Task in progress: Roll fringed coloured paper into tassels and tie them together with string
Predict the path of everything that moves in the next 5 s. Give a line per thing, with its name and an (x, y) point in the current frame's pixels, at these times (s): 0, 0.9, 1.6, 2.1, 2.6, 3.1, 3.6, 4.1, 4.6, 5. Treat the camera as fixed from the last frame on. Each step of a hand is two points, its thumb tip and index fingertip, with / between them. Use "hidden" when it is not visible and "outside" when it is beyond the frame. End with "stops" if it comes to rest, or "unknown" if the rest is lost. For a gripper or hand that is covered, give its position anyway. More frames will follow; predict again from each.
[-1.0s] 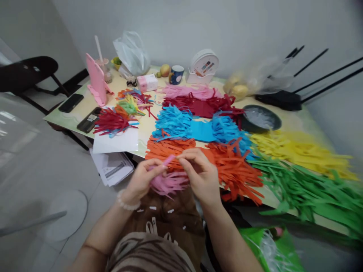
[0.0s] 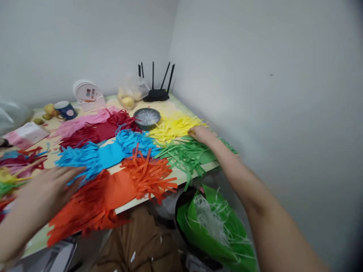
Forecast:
yellow fringed paper sheet: (177, 126) (181, 124) (176, 115) (102, 97) (57, 205) (57, 258) outside outside outside outside
left hand: (97, 177)/(104, 170) (182, 132)/(179, 130) (167, 101)/(168, 102) (67, 102)/(69, 103) (15, 238)/(24, 222) outside/(14, 243) unknown
right hand: (189, 134)/(189, 134) (193, 128)/(192, 129) (175, 125)/(176, 120) (183, 116)/(183, 120) (74, 201)/(59, 198) (91, 259)/outside outside outside/(85, 270) outside outside

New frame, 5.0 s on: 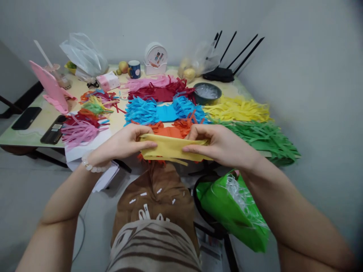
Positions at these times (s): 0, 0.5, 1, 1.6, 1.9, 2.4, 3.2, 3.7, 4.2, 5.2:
yellow fringed paper sheet: (169, 147) (169, 147) (170, 148) (170, 150) (169, 150) (168, 151) (169, 151) (169, 152) (172, 164) (177, 150)
left hand: (159, 144)/(150, 148) (154, 145)/(157, 144) (153, 149)/(155, 152) (156, 150)/(152, 151) (154, 147)/(157, 146) (156, 152)/(150, 154) (157, 150)/(162, 148) (153, 156)/(157, 160) (168, 165)/(169, 168) (165, 147)/(172, 142)
right hand: (181, 149)/(193, 148) (187, 149)/(187, 146) (194, 152)/(187, 153) (185, 152)/(187, 153) (189, 152)/(186, 150) (187, 153)/(186, 157) (187, 153)/(183, 149) (185, 155)/(182, 156) (187, 168)/(176, 173) (170, 146)/(167, 144)

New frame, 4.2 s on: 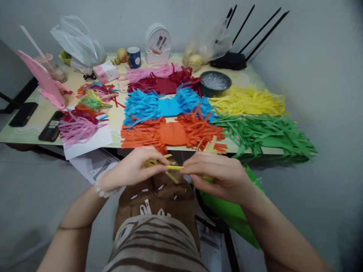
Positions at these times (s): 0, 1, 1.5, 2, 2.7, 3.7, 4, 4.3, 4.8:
yellow fringed paper sheet: (174, 168) (174, 165) (165, 166) (171, 163) (162, 152) (163, 164) (162, 163) (165, 163) (162, 163)
left hand: (170, 168)/(171, 170) (166, 148)/(175, 142) (174, 129)/(177, 136) (177, 122)/(172, 130) (161, 135)/(161, 136) (159, 142)/(158, 142) (161, 141)/(156, 141) (161, 144)/(157, 145) (156, 142)/(156, 146)
right hand: (191, 173)/(179, 179) (172, 148)/(169, 145) (214, 64)/(213, 70) (206, 70)/(207, 73) (165, 130)/(165, 131) (161, 138)/(161, 140) (160, 140)/(160, 142) (161, 142)/(160, 144) (159, 133)/(158, 138)

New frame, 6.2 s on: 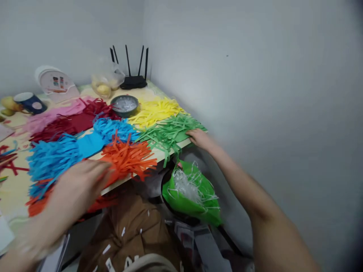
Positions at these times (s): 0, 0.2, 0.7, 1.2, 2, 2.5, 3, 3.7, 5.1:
green fringed paper sheet: (173, 132) (173, 132) (178, 128) (179, 129) (123, 112) (19, 142) (35, 231) (54, 225) (54, 232)
right hand: (189, 139)/(184, 137) (188, 136)/(186, 138) (187, 133)/(187, 134) (183, 137)/(177, 135) (178, 123)/(178, 123) (164, 136)/(163, 131) (42, 219)/(21, 222) (64, 222)/(52, 221) (86, 213)/(81, 238)

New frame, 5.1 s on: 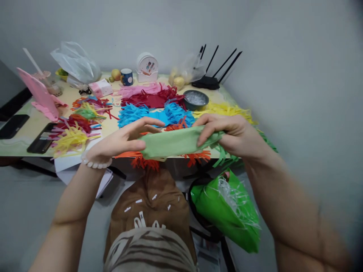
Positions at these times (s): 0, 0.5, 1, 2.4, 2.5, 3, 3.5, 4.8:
green fringed paper sheet: (173, 142) (170, 140) (169, 140) (163, 147) (164, 148) (163, 148) (160, 147) (156, 157)
left hand: (154, 151)/(163, 140) (160, 141)/(149, 145) (158, 144)/(145, 142) (153, 151)/(143, 158) (153, 152)/(147, 150) (151, 148)/(148, 148) (147, 149)/(146, 152) (147, 158)/(152, 158)
right hand: (203, 138)/(199, 150) (182, 142)/(180, 134) (180, 141)/(190, 142) (177, 147)/(181, 152) (176, 148)/(180, 149) (177, 147)/(176, 146) (179, 149)/(175, 152) (175, 157)/(165, 161)

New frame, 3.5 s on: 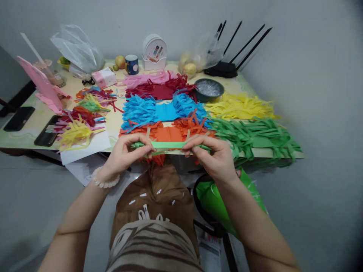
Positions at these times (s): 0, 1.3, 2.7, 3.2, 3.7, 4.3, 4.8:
green fringed paper sheet: (168, 145) (163, 156) (171, 119) hidden hidden (145, 158) (140, 166)
left hand: (153, 147)/(152, 150) (153, 157)/(158, 157) (160, 133)/(164, 129) unknown
right hand: (189, 148)/(184, 151) (185, 156)/(173, 161) (174, 127)/(168, 125) (197, 88)/(199, 86) (197, 83)/(195, 84) (155, 141)/(157, 138) (150, 151)/(150, 150)

